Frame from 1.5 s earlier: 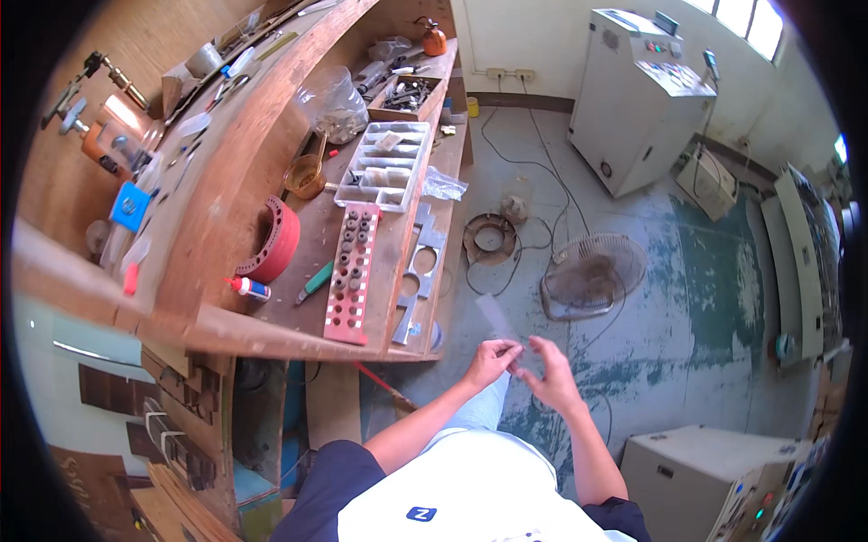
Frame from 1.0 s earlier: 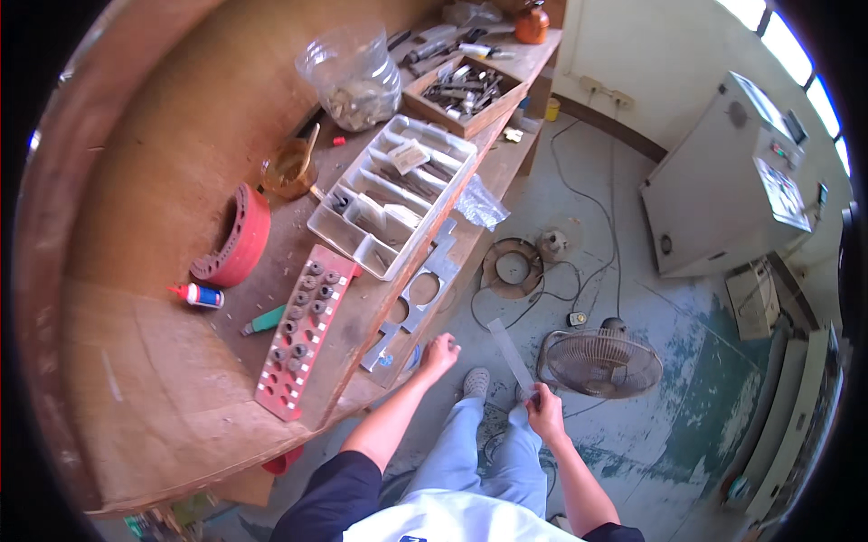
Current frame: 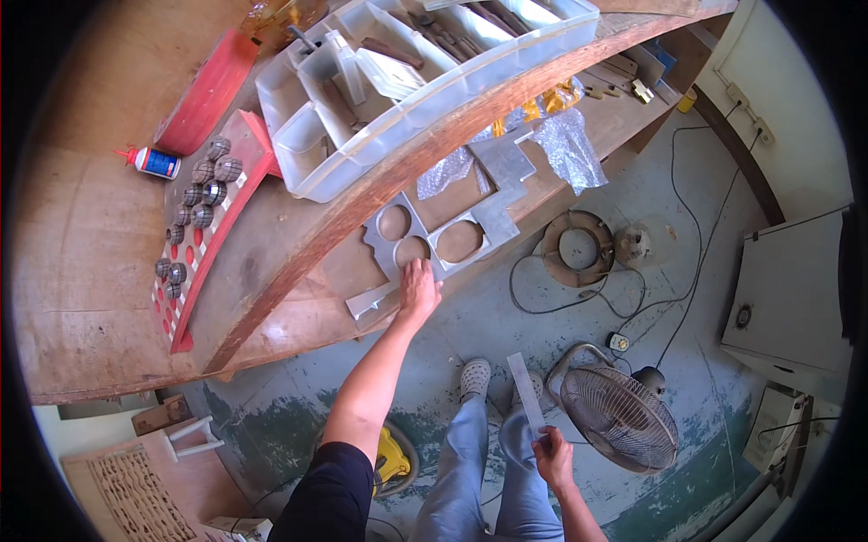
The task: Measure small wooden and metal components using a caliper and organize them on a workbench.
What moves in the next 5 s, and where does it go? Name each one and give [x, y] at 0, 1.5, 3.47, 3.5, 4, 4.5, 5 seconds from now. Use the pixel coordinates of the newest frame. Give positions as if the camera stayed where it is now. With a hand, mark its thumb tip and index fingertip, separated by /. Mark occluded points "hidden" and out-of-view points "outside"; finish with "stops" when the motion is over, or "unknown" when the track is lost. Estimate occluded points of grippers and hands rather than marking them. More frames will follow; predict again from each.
steel ruler: [528, 397] [528, 397] [546, 360] [547, 361] [554, 318] [535, 229] [531, 213]
metal plate with round and rectangular cutouts: [449, 220] hidden [472, 221] [472, 221] [476, 227] [499, 202] [499, 202]
right hand: [538, 445]/[544, 433] [538, 444]/[544, 432] [542, 410]/[551, 402] [542, 411]/[551, 404] [558, 366]/[565, 359] [555, 257]/[557, 255] [563, 242]/[568, 242]

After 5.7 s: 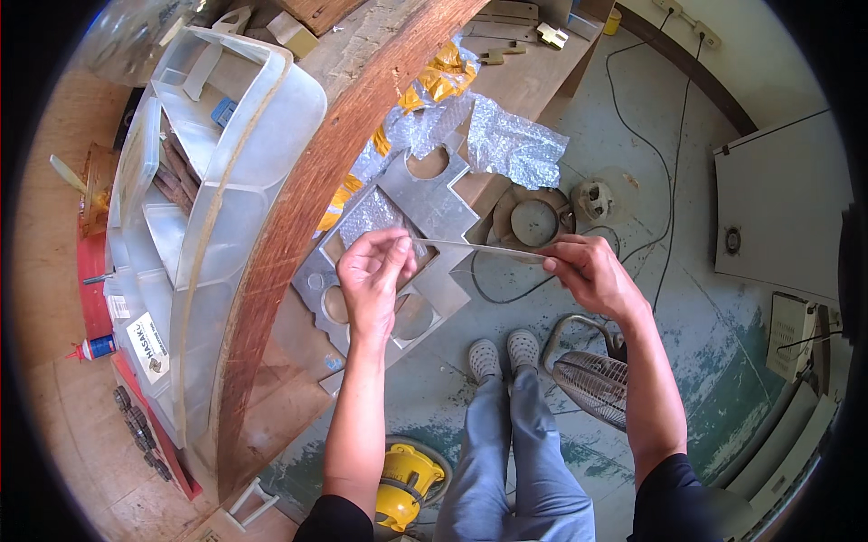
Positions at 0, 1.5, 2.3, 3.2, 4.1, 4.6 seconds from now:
steel ruler: [481, 248] [555, 273] [520, 266] [515, 237] [444, 230] [490, 297]
metal plate with round and rectangular cutouts: [404, 271] [404, 271] [404, 271] [396, 282] stops
left hand: [401, 236]/[397, 229] [427, 287]/[425, 265] [402, 284]/[400, 270] [449, 320]/[427, 283] [457, 327]/[433, 285] [449, 322]/[433, 301]
right hand: [545, 266]/[549, 257] [563, 277]/[550, 273] [574, 276]/[587, 275] [516, 234]/[526, 235] [464, 248]/[476, 261] [514, 317]/[527, 322]

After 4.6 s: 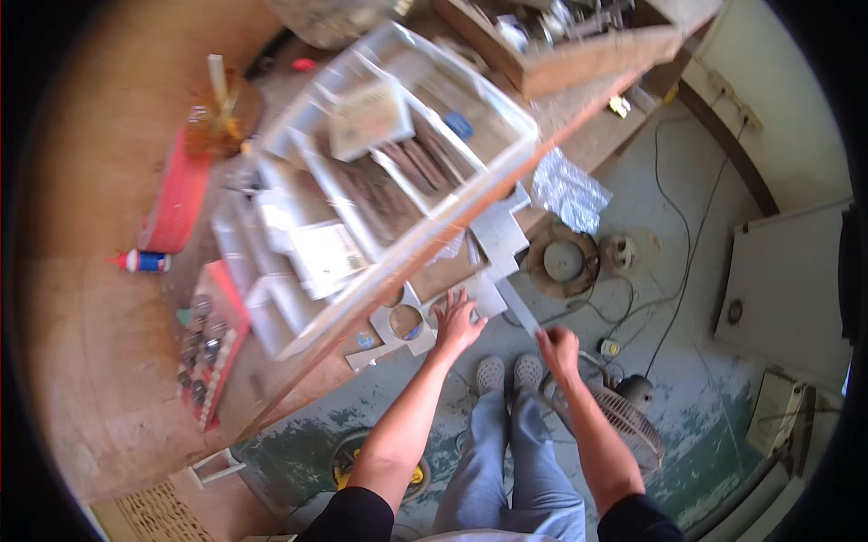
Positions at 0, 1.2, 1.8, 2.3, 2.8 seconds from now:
left hand: [481, 326]/[471, 305] outside outside outside outside
right hand: [539, 332]/[548, 339] [294, 480]/[289, 471] [414, 475]/[414, 469] [370, 511]/[374, 506] [349, 500]/[351, 495]

